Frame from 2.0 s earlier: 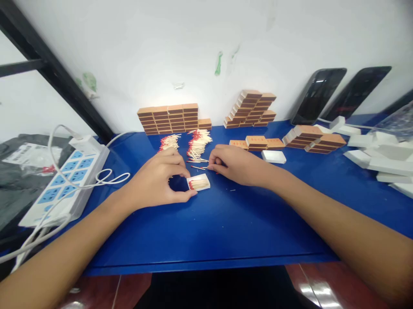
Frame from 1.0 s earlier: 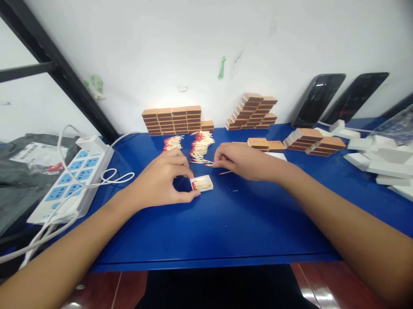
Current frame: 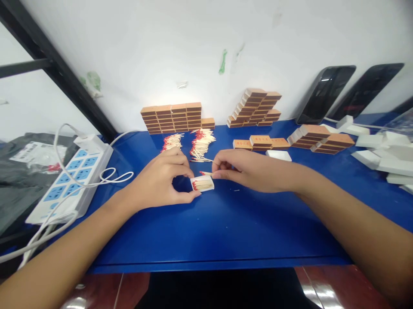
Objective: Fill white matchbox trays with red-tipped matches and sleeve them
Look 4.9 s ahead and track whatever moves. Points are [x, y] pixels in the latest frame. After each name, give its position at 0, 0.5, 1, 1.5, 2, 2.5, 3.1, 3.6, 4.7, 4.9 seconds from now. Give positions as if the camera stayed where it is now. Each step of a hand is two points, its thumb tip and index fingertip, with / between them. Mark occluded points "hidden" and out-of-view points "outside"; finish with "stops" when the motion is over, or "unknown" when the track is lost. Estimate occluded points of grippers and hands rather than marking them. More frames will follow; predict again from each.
few red-tipped matches: hidden hidden [200, 163] [197, 164] [211, 173] [214, 171] [206, 174] [201, 183] hidden hidden
right hand: [213, 173]/[217, 178] [210, 170]/[212, 174] [218, 163]/[221, 166] [201, 163]/[205, 166] [217, 171]/[221, 175] [224, 168]/[227, 173] [216, 172]/[220, 177] [209, 182]/[212, 187] [217, 165]/[220, 164] [218, 166]/[220, 169]

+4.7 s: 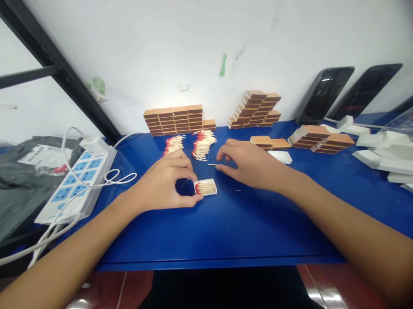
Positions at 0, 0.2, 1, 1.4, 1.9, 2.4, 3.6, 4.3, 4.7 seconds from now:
white matchbox tray: [206, 187] [205, 186] [205, 187] [205, 188] [205, 188] [204, 187] [202, 180] stops
red-tipped match: [213, 165] [212, 168] [211, 171] [203, 170] hidden hidden hidden hidden hidden
red-tipped match: hidden hidden hidden hidden [199, 162] [201, 166] [202, 178] hidden hidden
right hand: [219, 166]/[221, 164] [220, 167]/[222, 169] [214, 166]/[210, 168] [211, 170]/[213, 172] [203, 161]/[204, 163] [210, 163]/[211, 165] [208, 176]/[210, 179] [210, 161]/[209, 160] [206, 162]/[209, 166]

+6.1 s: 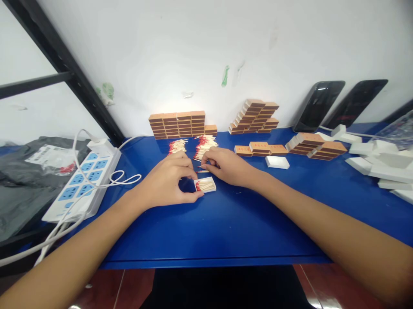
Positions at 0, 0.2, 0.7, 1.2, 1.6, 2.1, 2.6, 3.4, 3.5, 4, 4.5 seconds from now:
right hand: [204, 165]/[204, 167] [205, 166]/[209, 169] [217, 170]/[220, 174] [214, 167]/[215, 170] [210, 168]/[213, 172] [207, 171]/[210, 173] [210, 169]/[213, 172] [209, 172]/[213, 175] stops

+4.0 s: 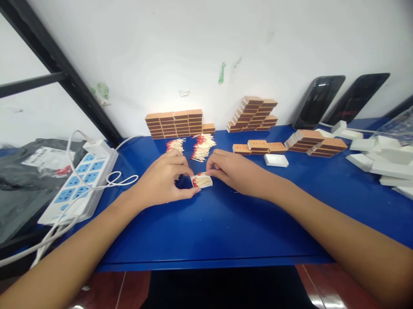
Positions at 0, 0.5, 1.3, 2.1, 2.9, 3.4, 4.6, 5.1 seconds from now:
few red-tipped matches: hidden hidden hidden [196, 160] [199, 163] [199, 166] [200, 178] hidden
right hand: [207, 171]/[211, 174] [207, 173]/[211, 176] [204, 176]/[206, 179] [201, 160]/[203, 164] [204, 160]/[206, 161] [203, 164]/[205, 166] [206, 177]/[205, 181] [205, 179]/[204, 183]

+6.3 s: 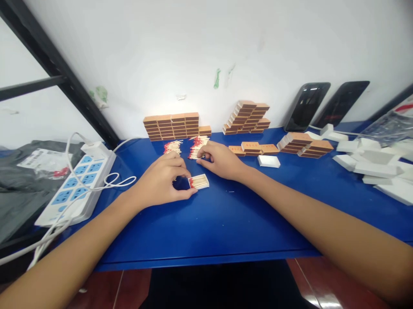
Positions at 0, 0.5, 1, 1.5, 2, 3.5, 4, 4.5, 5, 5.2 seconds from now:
few red-tipped matches: [194, 159] [195, 164] [203, 167] [204, 161] [198, 173] hidden hidden hidden hidden hidden
few red-tipped matches: hidden hidden hidden hidden hidden [196, 163] [196, 167] [195, 177] hidden hidden
right hand: [199, 161]/[199, 160] [201, 163]/[202, 165] [209, 164]/[212, 167] [213, 158]/[214, 162] [206, 169]/[207, 173] [201, 163]/[203, 165] [201, 165]/[202, 167] [200, 177]/[202, 180] [206, 163]/[209, 163] [205, 163]/[207, 166]

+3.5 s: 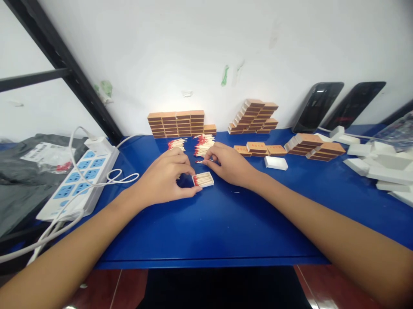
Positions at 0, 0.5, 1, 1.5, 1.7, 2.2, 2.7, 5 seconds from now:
orange matchbox sleeve: [242, 150] [242, 150] [242, 150] [242, 150] [242, 150] [242, 150] [242, 150] [324, 126]
few red-tipped matches: [200, 161] [200, 166] [199, 175] hidden hidden hidden hidden hidden
few red-tipped matches: hidden hidden hidden [206, 159] [204, 162] [201, 174] [201, 177] hidden
right hand: [205, 161]/[207, 163] [205, 163]/[206, 166] [204, 175]/[206, 178] [210, 162]/[213, 162] [210, 161]/[211, 165] [205, 172]/[210, 176] [206, 177]/[211, 180] [320, 130]/[320, 126]

